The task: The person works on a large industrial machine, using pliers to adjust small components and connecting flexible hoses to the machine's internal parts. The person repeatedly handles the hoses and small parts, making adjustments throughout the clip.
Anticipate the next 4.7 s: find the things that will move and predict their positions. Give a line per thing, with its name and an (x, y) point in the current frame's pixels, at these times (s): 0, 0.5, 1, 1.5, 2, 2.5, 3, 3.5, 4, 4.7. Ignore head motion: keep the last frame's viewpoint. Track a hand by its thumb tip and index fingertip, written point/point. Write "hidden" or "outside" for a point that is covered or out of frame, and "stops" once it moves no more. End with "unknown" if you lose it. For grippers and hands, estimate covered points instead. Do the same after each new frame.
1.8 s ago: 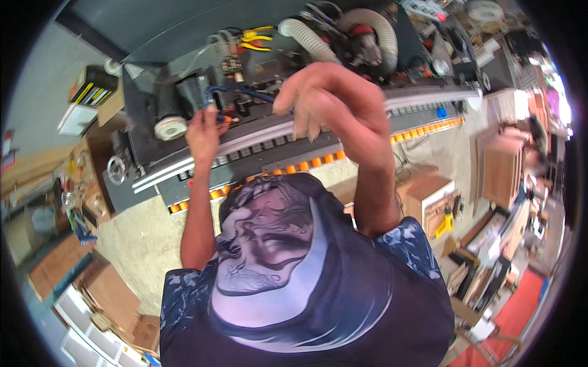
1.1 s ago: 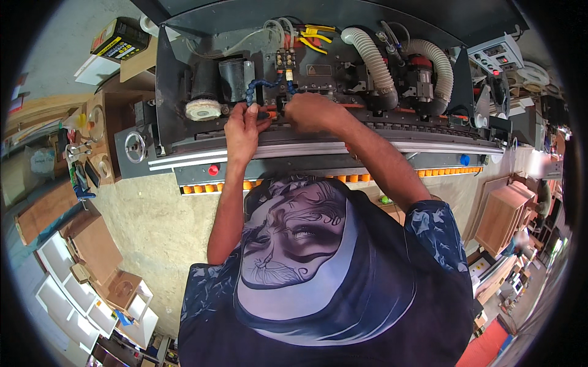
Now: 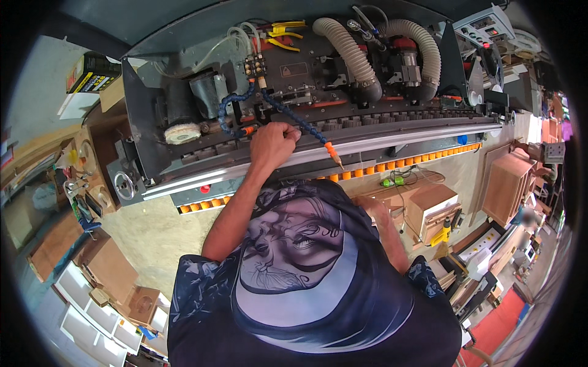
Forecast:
left hand: (294, 134)/(290, 135) (248, 174)/(244, 174) (268, 159)/(274, 145) (272, 126)/(289, 124) (282, 125)/(289, 118) (287, 121)/(284, 118) (287, 124)/(278, 120) (198, 107)/(193, 99) (239, 127)/(230, 116) (242, 134)/(233, 122)
right hand: (353, 214)/(351, 209) (376, 157)/(373, 159) (361, 109)/(362, 107) (357, 104)/(361, 106) (354, 104)/(359, 108) (352, 102)/(357, 105) (352, 101)/(358, 104) (355, 103)/(361, 106) stops

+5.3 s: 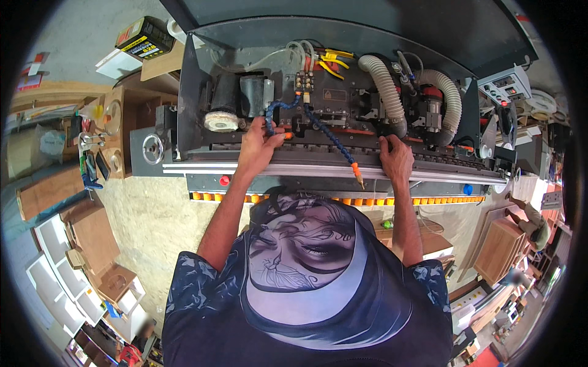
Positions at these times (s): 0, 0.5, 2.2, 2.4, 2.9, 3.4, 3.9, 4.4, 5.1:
left hand: (277, 135)/(273, 127) (281, 130)/(273, 126) (282, 130)/(272, 118) (278, 134)/(265, 115) (264, 121)/(261, 114) (263, 117)/(261, 111) (267, 118)/(255, 100) (270, 124)/(269, 100) (268, 125)/(269, 103)
right hand: (383, 138)/(387, 144) (383, 139)/(386, 142) (382, 138)/(386, 142) (382, 138)/(386, 143) (382, 139)/(385, 143) (383, 136)/(387, 142) (400, 133)/(400, 135) (271, 143)/(277, 124) (272, 141)/(275, 120)

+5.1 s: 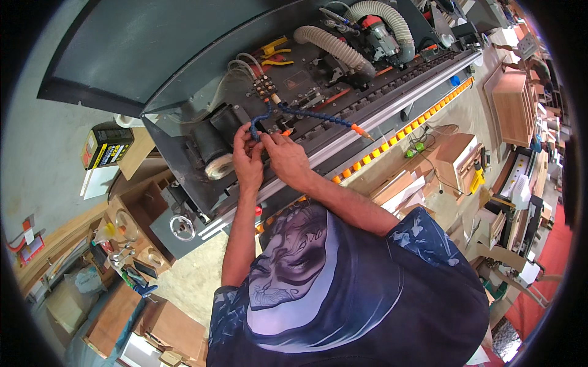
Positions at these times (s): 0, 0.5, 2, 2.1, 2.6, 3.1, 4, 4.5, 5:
left hand: (261, 142)/(248, 124) (257, 143)/(245, 127) (278, 148)/(264, 138) (278, 148)/(264, 139) (275, 144)/(264, 138) (276, 148)/(265, 138) (271, 146)/(258, 140) (282, 140)/(265, 140) (287, 137)/(275, 137)
right hand: (273, 152)/(263, 134) (271, 151)/(261, 135) (292, 151)/(294, 141) (287, 154)/(288, 139) (280, 159)/(280, 133) (279, 160)/(280, 132) (283, 124)/(268, 114) (262, 130)/(259, 131) (263, 130)/(258, 131)

